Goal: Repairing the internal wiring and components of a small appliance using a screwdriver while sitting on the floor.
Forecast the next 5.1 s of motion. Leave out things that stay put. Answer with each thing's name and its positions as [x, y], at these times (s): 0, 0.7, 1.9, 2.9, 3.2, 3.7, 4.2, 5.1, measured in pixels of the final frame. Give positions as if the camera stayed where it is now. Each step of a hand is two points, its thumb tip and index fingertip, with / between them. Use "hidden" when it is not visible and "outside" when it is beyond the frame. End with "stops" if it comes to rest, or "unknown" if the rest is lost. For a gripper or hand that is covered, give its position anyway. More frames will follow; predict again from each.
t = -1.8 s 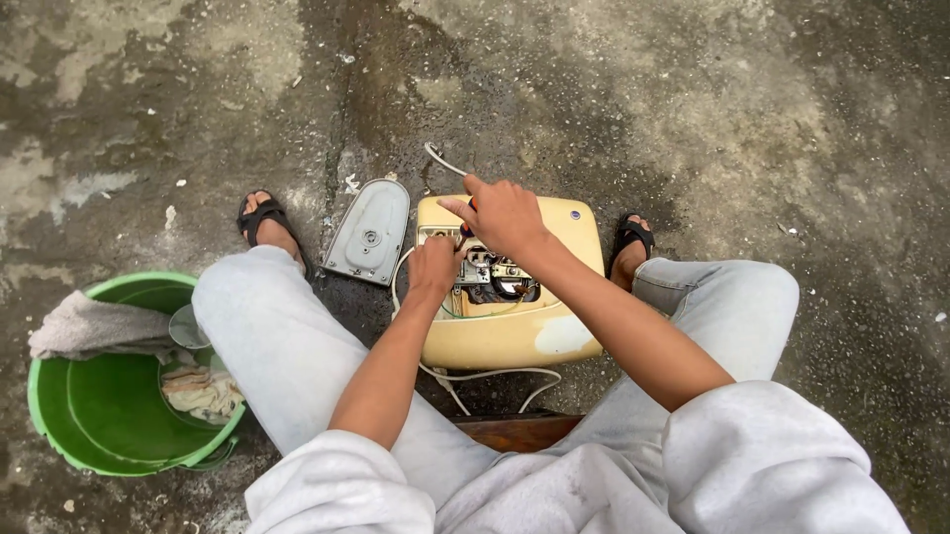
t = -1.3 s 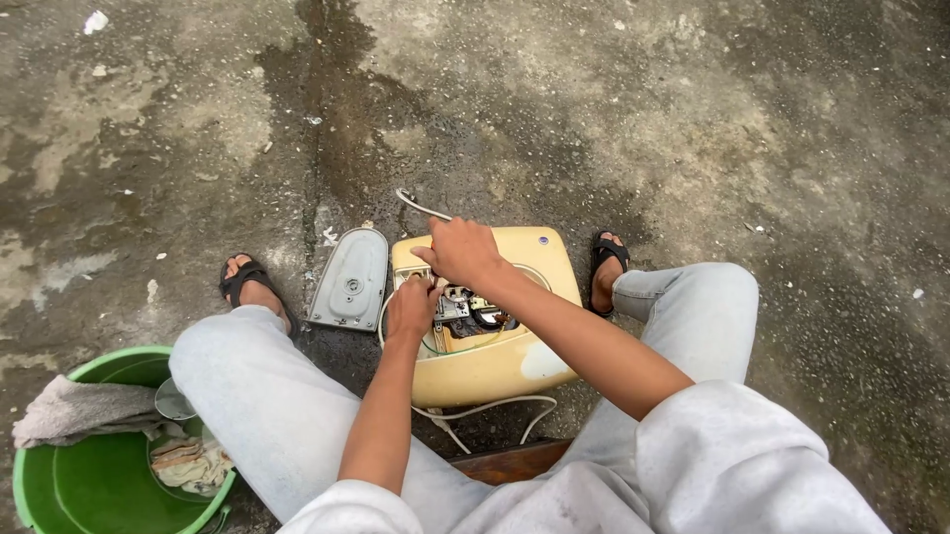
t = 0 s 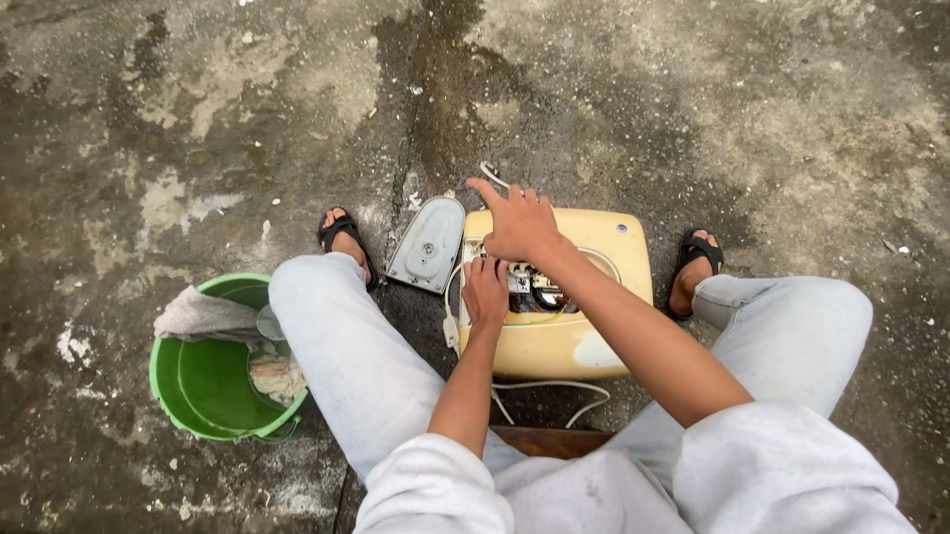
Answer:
left hand: [504, 261]/[498, 266] [505, 254]/[498, 257] [508, 253]/[500, 256] [508, 252]/[500, 254] [507, 247]/[499, 251] stops
right hand: [491, 226]/[478, 183] [468, 222]/[481, 183] [498, 212]/[499, 167] [478, 210]/[514, 172] [503, 207]/[516, 196] [499, 202]/[511, 187] [500, 197]/[519, 189] [485, 195]/[515, 183]

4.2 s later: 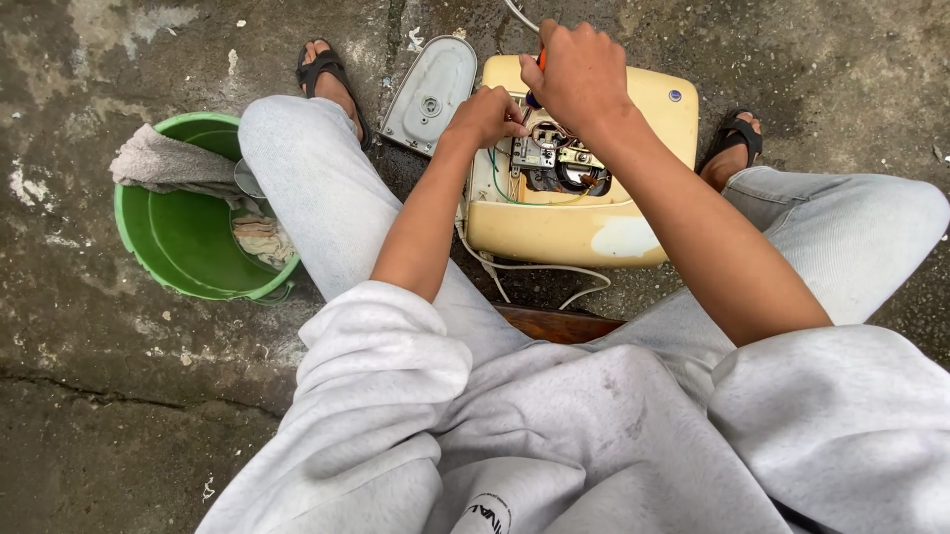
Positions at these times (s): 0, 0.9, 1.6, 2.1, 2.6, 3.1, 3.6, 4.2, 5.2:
orange and blue screwdriver: [533, 98] [537, 77] [535, 81] [532, 79] [532, 80] [531, 79] [523, 76] [531, 79] [524, 71]
right hand: [532, 60]/[558, 51] [513, 54]/[554, 40] [539, 88]/[524, 10] [540, 86]/[504, 1] [523, 81]/outside [499, 75]/outside [524, 85]/[534, 29] [499, 60]/[552, 29] [504, 62]/[521, 2]

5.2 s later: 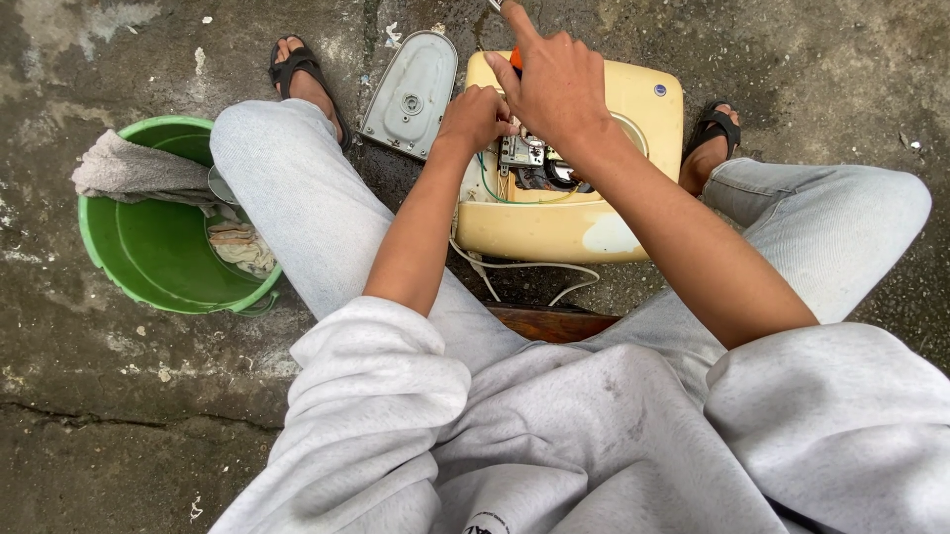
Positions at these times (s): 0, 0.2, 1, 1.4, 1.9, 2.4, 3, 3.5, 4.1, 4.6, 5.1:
orange and blue screwdriver: [515, 68] [517, 75] [518, 73] [515, 87] [512, 104] [516, 108] [515, 94] [521, 85] [520, 103] [516, 109] [516, 111]
right hand: [494, 59]/outside [514, 77]/outside [517, 73]/outside [501, 74]/[522, 23] [517, 77]/[509, 21] [525, 87]/[511, 33] [519, 94]/[495, 1] [513, 94]/[502, 10] [527, 65]/outside [535, 90]/outside [533, 84]/outside

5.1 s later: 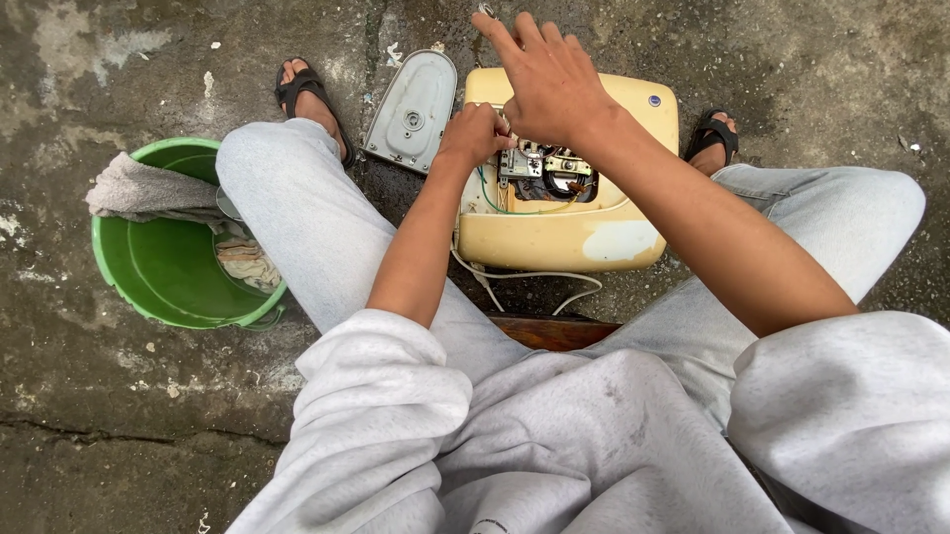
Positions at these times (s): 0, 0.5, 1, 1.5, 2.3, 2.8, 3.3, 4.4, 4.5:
orange and blue screwdriver: [511, 125] [513, 123] [524, 95] [514, 116] [510, 89] [495, 91] hidden hidden hidden
left hand: [504, 148]/[500, 139] [505, 147]/[503, 139] [505, 147]/[503, 140] [506, 148]/[503, 141] [505, 148]/[501, 143] [502, 146]/[493, 137] [503, 146]/[498, 140] [502, 123]/[491, 127] [500, 129]/[488, 132]
right hand: [526, 98]/[482, 11] [534, 103]/[479, 15] [501, 61]/[537, 56] [522, 83]/[546, 50] [495, 73]/[530, 64] [463, 81]/[515, 69] [490, 79]/[531, 52] [493, 74]/[503, 21] [485, 83]/[501, 27]

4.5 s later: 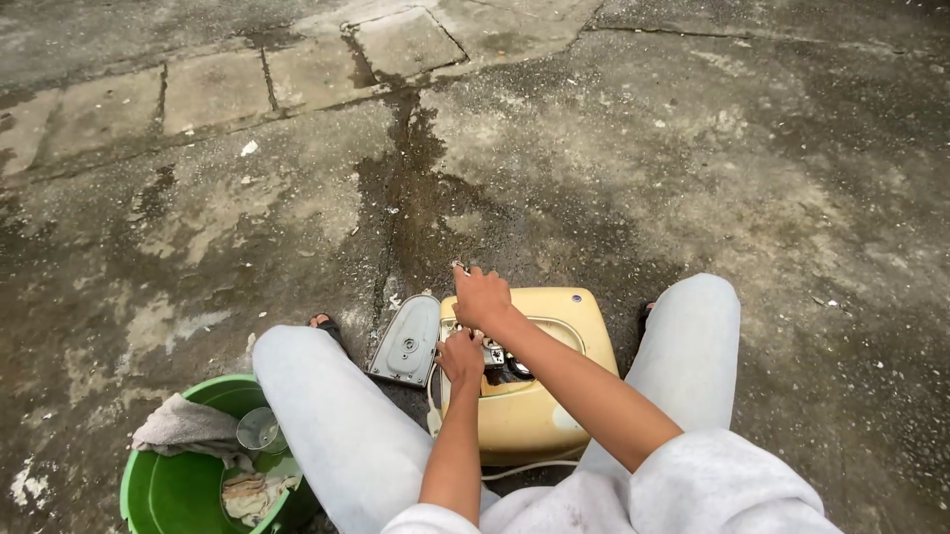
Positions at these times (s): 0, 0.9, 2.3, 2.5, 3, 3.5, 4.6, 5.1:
orange and blue screwdriver: hidden [472, 327] [471, 313] [467, 292] [471, 317] [467, 298] [493, 264] [557, 280]
left hand: [478, 336]/[471, 341] [479, 343]/[474, 344] [479, 339]/[473, 340] [480, 337]/[473, 339] [480, 337]/[475, 338] [480, 334]/[475, 337] [482, 320]/[476, 321] [465, 310]/[467, 308]
right hand: [455, 303]/[462, 272] [447, 306]/[475, 281] [462, 293]/[473, 276] [459, 299]/[458, 258] [458, 297]/[464, 253] [472, 301]/[463, 271] [493, 251]/[498, 223] [581, 262]/[587, 261]

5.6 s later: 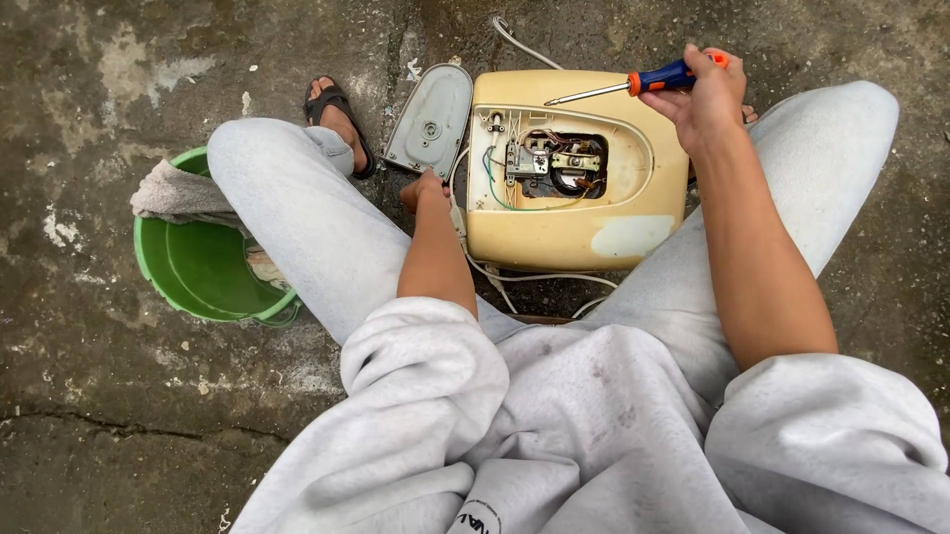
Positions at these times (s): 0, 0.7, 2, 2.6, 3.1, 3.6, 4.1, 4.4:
orange and blue screwdriver: [644, 82] [631, 88] [545, 120] [512, 140] [509, 130] [508, 133] [506, 127] [502, 120]
left hand: [427, 173]/[435, 177] [390, 74]/[403, 79] [484, 149]/[485, 149] [492, 149]/[499, 172] [483, 165]/[495, 172] [497, 163]/[508, 165] [508, 172]/[500, 167] [511, 166]/[502, 166]
right hand: [694, 49]/[701, 47] [674, 52]/[693, 41] [541, 98]/[560, 63] [499, 111]/[551, 102] [512, 119]/[526, 90] [508, 110]/[503, 60] [500, 111]/[506, 58] [480, 119]/[514, 85]

